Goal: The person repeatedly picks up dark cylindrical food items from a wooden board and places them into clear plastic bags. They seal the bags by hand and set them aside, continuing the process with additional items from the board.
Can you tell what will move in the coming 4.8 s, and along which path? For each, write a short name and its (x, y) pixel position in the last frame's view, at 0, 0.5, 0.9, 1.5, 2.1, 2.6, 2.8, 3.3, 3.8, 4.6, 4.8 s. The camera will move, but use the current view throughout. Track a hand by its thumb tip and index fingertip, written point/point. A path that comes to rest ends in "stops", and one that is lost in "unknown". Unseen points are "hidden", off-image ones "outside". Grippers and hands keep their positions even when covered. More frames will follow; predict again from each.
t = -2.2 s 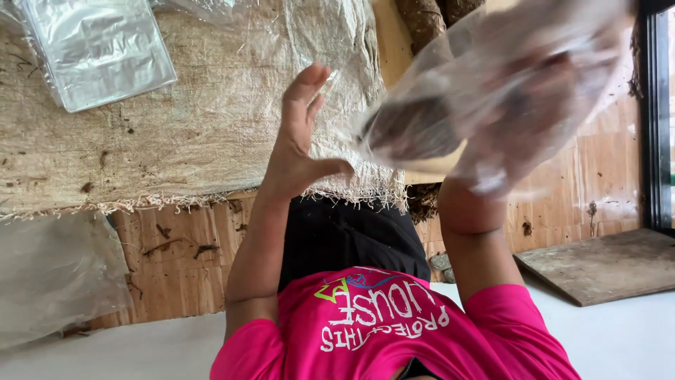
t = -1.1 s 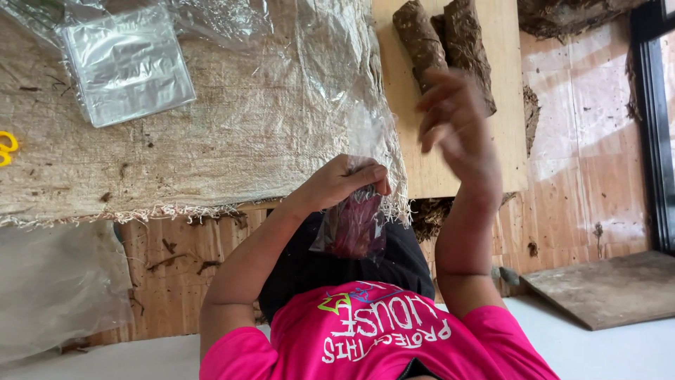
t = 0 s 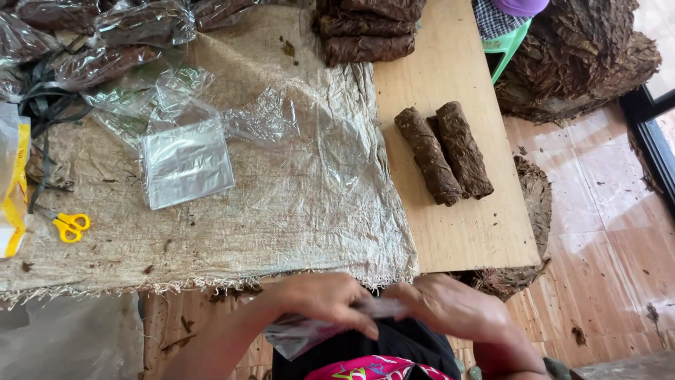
clear plastic bag with brown leaf roll: (311, 327) (284, 293) (335, 263) (430, 287) (397, 263) (388, 247) (390, 248) (383, 264) (374, 251) (353, 242) (354, 240)
left hand: (377, 331)/(361, 323) (384, 316)/(373, 302) (350, 274)/(354, 267) (368, 214)/(371, 214) (394, 213)/(395, 211) (376, 194)/(376, 190) (376, 196)/(375, 189) (376, 206)/(372, 203) (372, 192)/(374, 190) (371, 189)/(368, 180) (370, 187)/(367, 179)
right hand: (398, 305)/(391, 292) (413, 299)/(416, 303) (393, 281)/(390, 277) (382, 220)/(378, 222) (397, 220)/(396, 220) (383, 183)/(384, 176) (380, 194)/(378, 191) (375, 213)/(377, 207) (373, 197)/(379, 196) (378, 185)/(377, 182) (374, 188)/(375, 178)

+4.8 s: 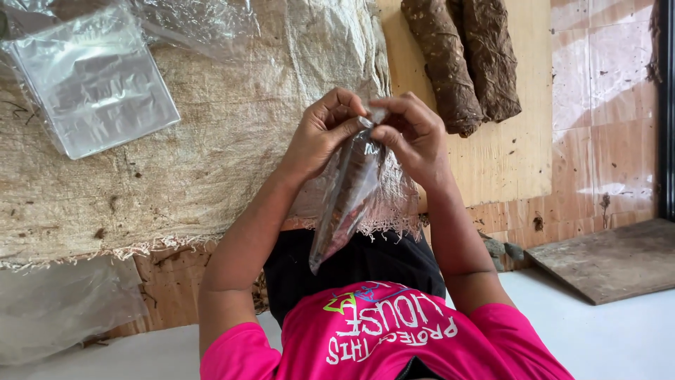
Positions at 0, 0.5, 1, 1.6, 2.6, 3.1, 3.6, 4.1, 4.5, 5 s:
clear plastic bag with brown leaf roll: (348, 192) (347, 196) (341, 198) (348, 142) (371, 96) (379, 152) hidden hidden hidden outside
empty clear plastic bag: (335, 53) (335, 53) (335, 53) (335, 53) (335, 53) (335, 53) (335, 53) (335, 53) (330, 58) (349, 95)
left hand: (367, 121)/(364, 111) (378, 132)/(374, 124) (376, 129)/(369, 123) (305, 78)/(286, 47) (344, 106)/(322, 48) (357, 159)/(339, 117) outside (362, 144)/(356, 86) (370, 88)/(353, 43) (330, 96)/(328, 98)
right hand: (373, 122)/(374, 107) (375, 121)/(379, 116) (385, 119)/(383, 103) (344, 180)/(348, 116) (432, 100)/(430, 109) (477, 133)/(469, 116) (432, 138)/(426, 139) (426, 140)/(421, 140) (374, 127)/(375, 113) (360, 134)/(367, 98)

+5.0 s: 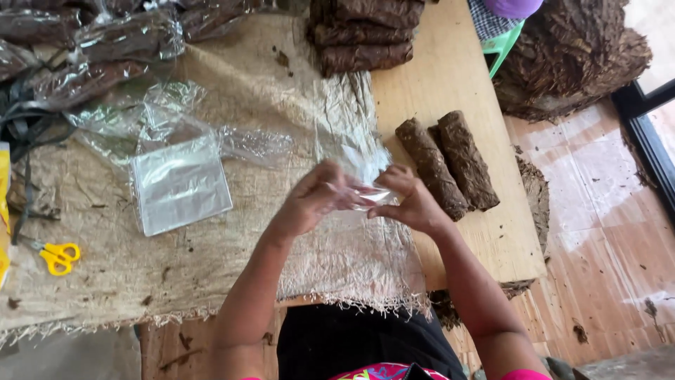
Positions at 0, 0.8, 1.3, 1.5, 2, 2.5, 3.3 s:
empty clear plastic bag: (356, 185) (364, 178) (347, 167) (341, 153) (346, 148) (338, 157) (342, 159)
brown leaf roll: (431, 169) (431, 169) (431, 169) (431, 169) (431, 169) (412, 162) (408, 165)
left hand: (343, 184)/(342, 186) (392, 212)/(371, 185) (322, 173)/(333, 167) (333, 179)/(334, 157) (314, 172)/(332, 155) stops
right hand: (368, 217)/(373, 191) (367, 192)/(372, 192) (372, 186)/(376, 178) (357, 200)/(349, 185) (399, 170)/(401, 164) (412, 178)/(418, 171) (400, 186)/(419, 155)

